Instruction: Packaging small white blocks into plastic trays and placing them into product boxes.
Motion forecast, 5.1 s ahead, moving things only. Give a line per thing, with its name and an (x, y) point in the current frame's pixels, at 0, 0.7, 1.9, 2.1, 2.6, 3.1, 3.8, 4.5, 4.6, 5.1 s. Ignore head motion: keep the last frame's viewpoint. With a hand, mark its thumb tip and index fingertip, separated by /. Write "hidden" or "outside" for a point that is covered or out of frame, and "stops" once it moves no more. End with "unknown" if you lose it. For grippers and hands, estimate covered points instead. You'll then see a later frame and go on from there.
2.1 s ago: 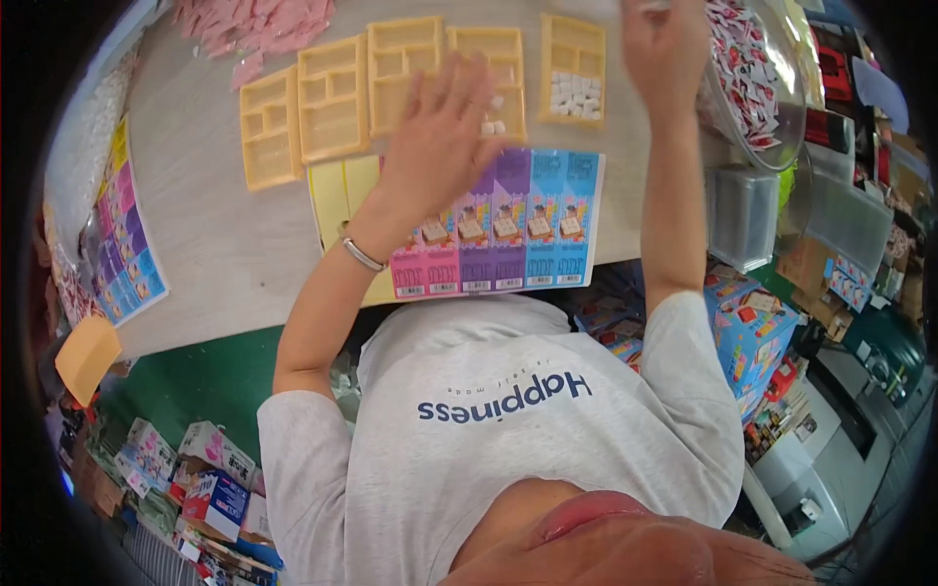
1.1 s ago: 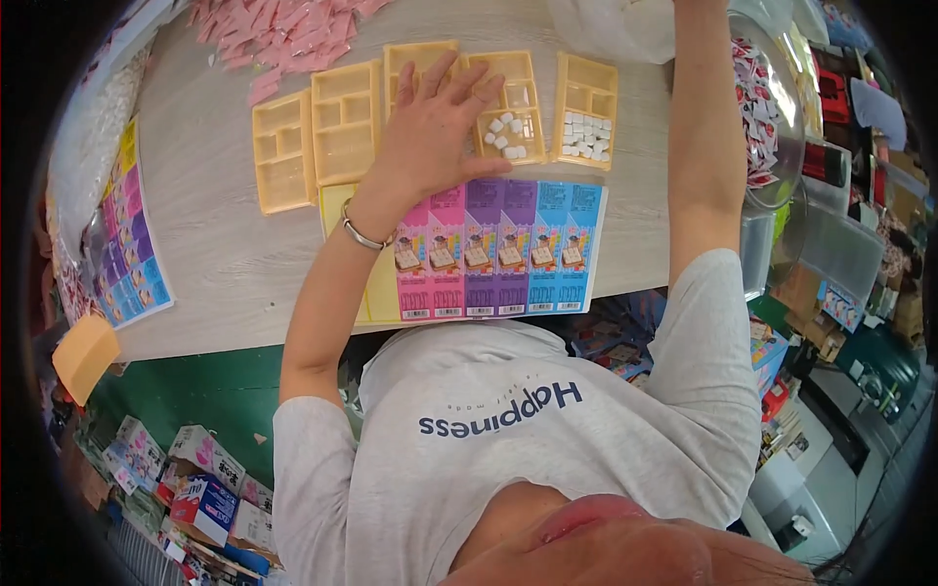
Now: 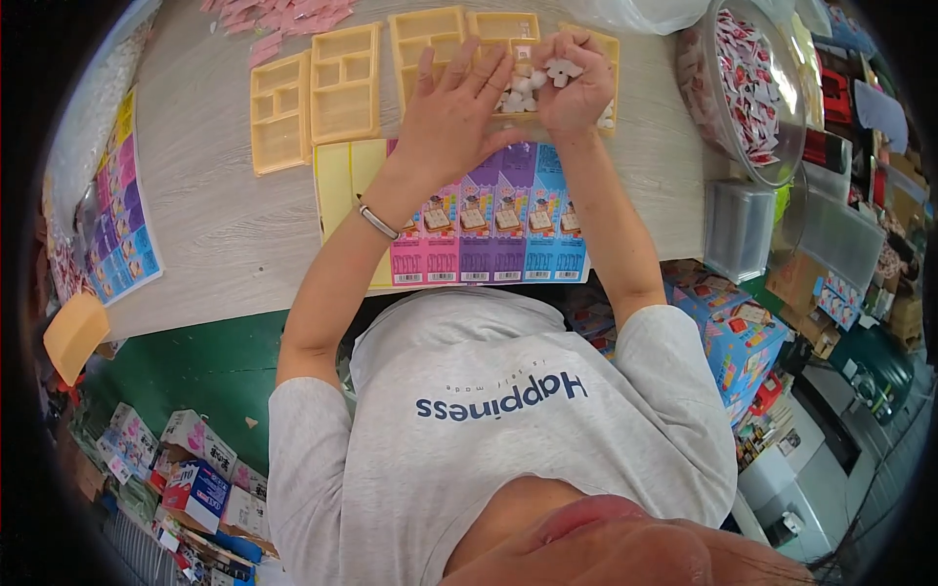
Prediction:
handful of small white blocks: (554, 73) (517, 98) stops
left hand: (519, 136)/(512, 55) (524, 162)/(517, 85) (521, 168)/(491, 83) (487, 134)/(448, 53) (435, 118)/(419, 42) (440, 126)/(419, 56) (416, 102)/(406, 96) (508, 137)/(504, 94) (510, 136)/(506, 97) (512, 146)/(524, 101)
right hand: (574, 45)/(562, 54) (536, 97)/(536, 82) (510, 70)/(517, 58) (568, 53)/(560, 55) (457, 20)/(439, 39) (557, 98)/(556, 105) (473, 70)/(485, 63) (541, 80)/(546, 66) (531, 82)/(534, 69) (543, 115)/(547, 107)

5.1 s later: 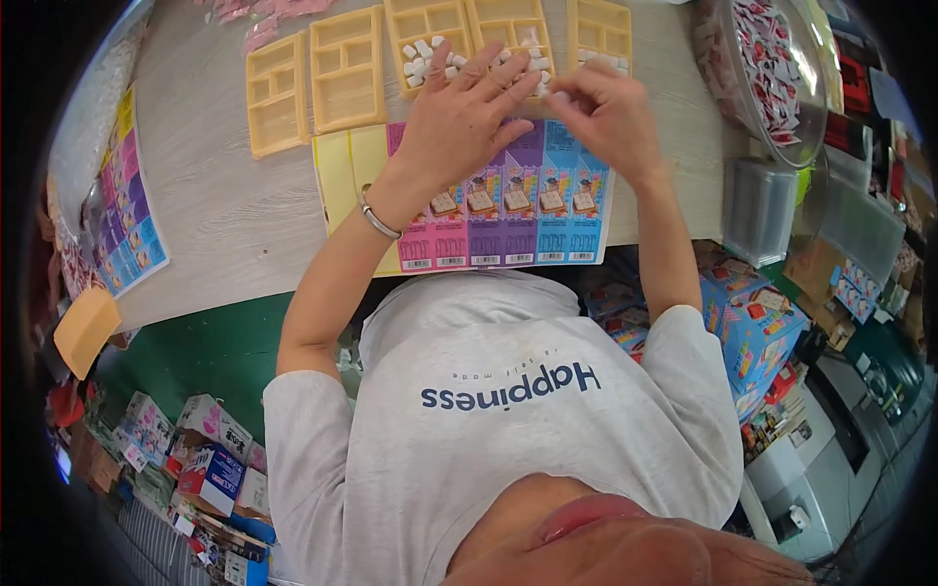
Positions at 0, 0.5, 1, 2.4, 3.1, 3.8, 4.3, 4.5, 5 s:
yellow plastic tray: (277, 94) (277, 94) (277, 94) (277, 94) (277, 94) (277, 94) (270, 83) (273, 91) (267, 123)
handful of small white blocks: hidden hidden hidden hidden (487, 16) (559, 16) (493, 43) (375, 64) (318, 98)
left hand: (523, 120)/(534, 73) (527, 134)/(533, 68) (553, 152)/(530, 61) (450, 91)/(448, 42) (431, 60)/(411, 12) (483, 100)/(459, 40) (350, 111)/(327, 35) (371, 106)/(348, 41) (377, 109)/(343, 62)
right hand: (554, 88)/(558, 79) (563, 72)/(568, 65) (549, 56)/(551, 46) unknown

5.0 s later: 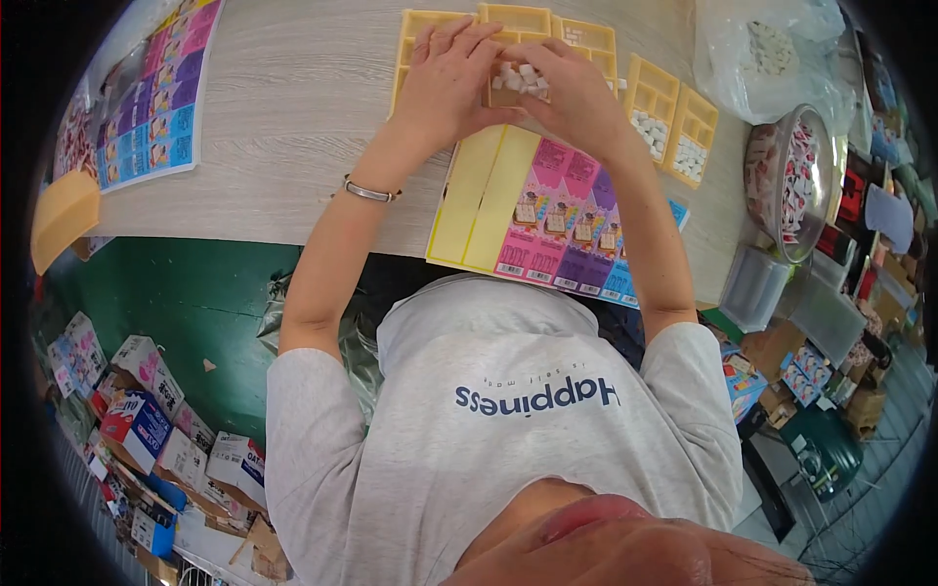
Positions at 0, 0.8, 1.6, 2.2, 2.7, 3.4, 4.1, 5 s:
yellow plastic tray: (428, 56) (428, 56) (428, 56) (428, 56) (428, 56) (419, 61) (411, 73) (411, 73)
handful of small white blocks: hidden hidden hidden hidden hidden (634, 67) (588, 54) (564, 69)
left hand: (511, 110)/(507, 51) (527, 145)/(525, 75) (597, 161)/(599, 85) (599, 180)/(602, 100) (612, 183)/(612, 97) (502, 101)/(526, 44) (522, 137)/(517, 63) (505, 90)/(504, 81)
right hand: (523, 91)/(506, 56) (626, 84)/(626, 68) (621, 106)/(622, 94) (734, 6)/(742, 8) (730, 2)/(742, 2) (665, 28)/(651, 39) (597, 14)/(578, 30) (561, 29)/(540, 50)

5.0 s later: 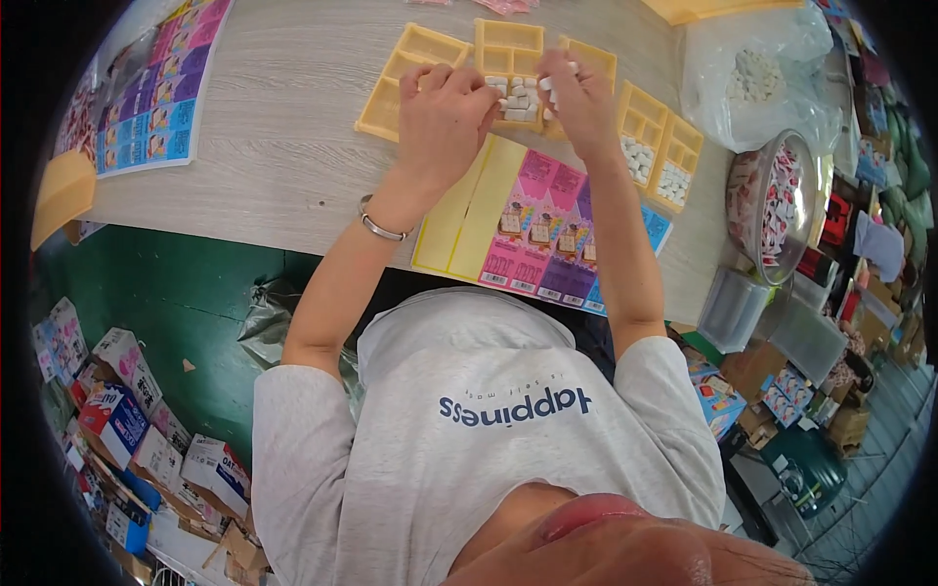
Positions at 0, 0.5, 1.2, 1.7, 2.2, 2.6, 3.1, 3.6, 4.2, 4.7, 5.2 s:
handful of small white blocks: (554, 88) (560, 69) (542, 132) (557, 126) (544, 117) (518, 71) (424, 102) (412, 115) stops
left hand: (497, 106)/(496, 96) (500, 103)/(493, 86) (519, 142)/(516, 75) (520, 153)/(506, 86) (509, 139)/(504, 63) (421, 113)/(416, 50) (425, 145)/(387, 67) (430, 147)/(390, 67) (445, 175)/(402, 99) (389, 149)/(345, 108) (410, 140)/(366, 95)
right hand: (554, 50)/(532, 69) (545, 49)/(531, 66) (529, 124)/(529, 113) (537, 117)/(535, 100) (535, 106)/(533, 84) (538, 33)/(517, 46) (430, 51)/(413, 67) (453, 67)/(433, 72) (748, 69)/(755, 70) (724, 37)/(732, 47) (631, 55)/(615, 38)

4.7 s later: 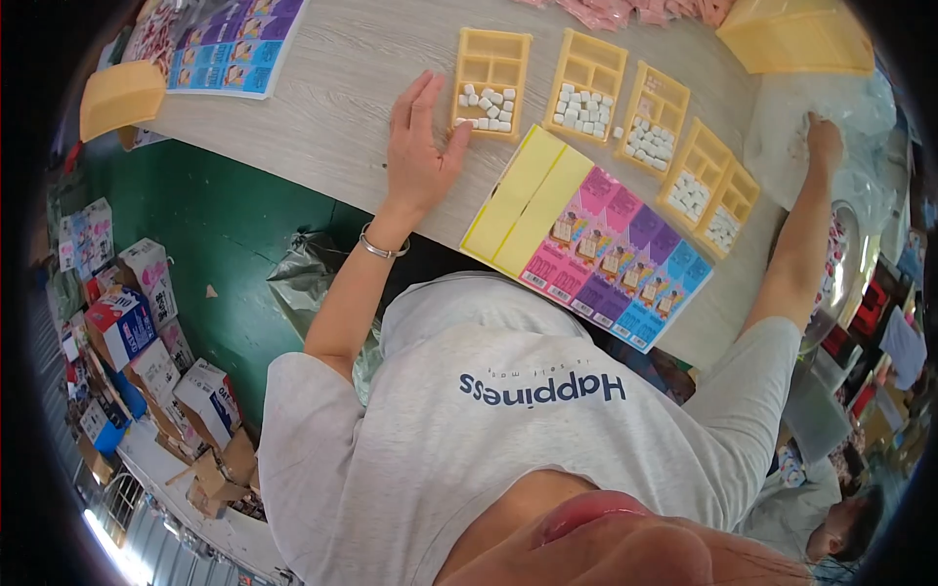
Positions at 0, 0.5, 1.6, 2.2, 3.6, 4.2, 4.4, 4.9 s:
left hand: (467, 127)/(436, 77) (489, 124)/(458, 70) (512, 161)/(484, 85) (517, 168)/(505, 98) (598, 178)/(600, 101) (603, 195)/(618, 107) (623, 200)/(631, 108) (639, 200)/(658, 131)
right hand: (811, 112)/(817, 124) (715, 101)/(703, 80) (529, 31)/(510, 42) (516, 111)/(521, 99) (622, 134)/(629, 124) (707, 165)/(699, 161) (658, 135)/(665, 125) (694, 161)/(700, 152)

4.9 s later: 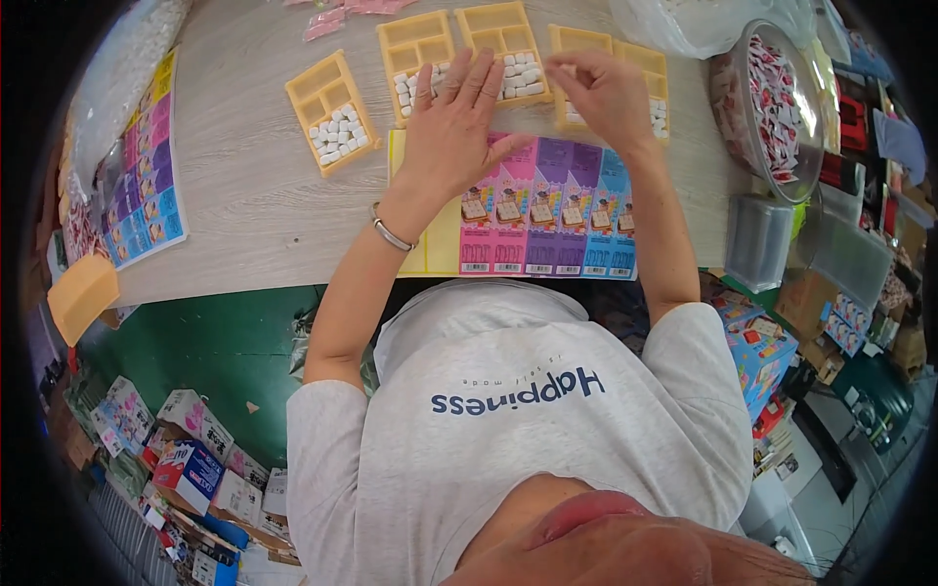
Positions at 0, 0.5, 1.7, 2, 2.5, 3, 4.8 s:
left hand: (525, 135)/(498, 61) (557, 141)/(535, 59) (581, 135)/(560, 57) (568, 137)/(537, 52) (393, 118)/(348, 74) (467, 116)/(444, 68) (406, 114)/(357, 64)
right hand: (552, 65)/(555, 53) (550, 71)/(554, 67) (798, 213)/(807, 226) (781, 217)/(780, 227) (840, 168)/(845, 168) outside outside

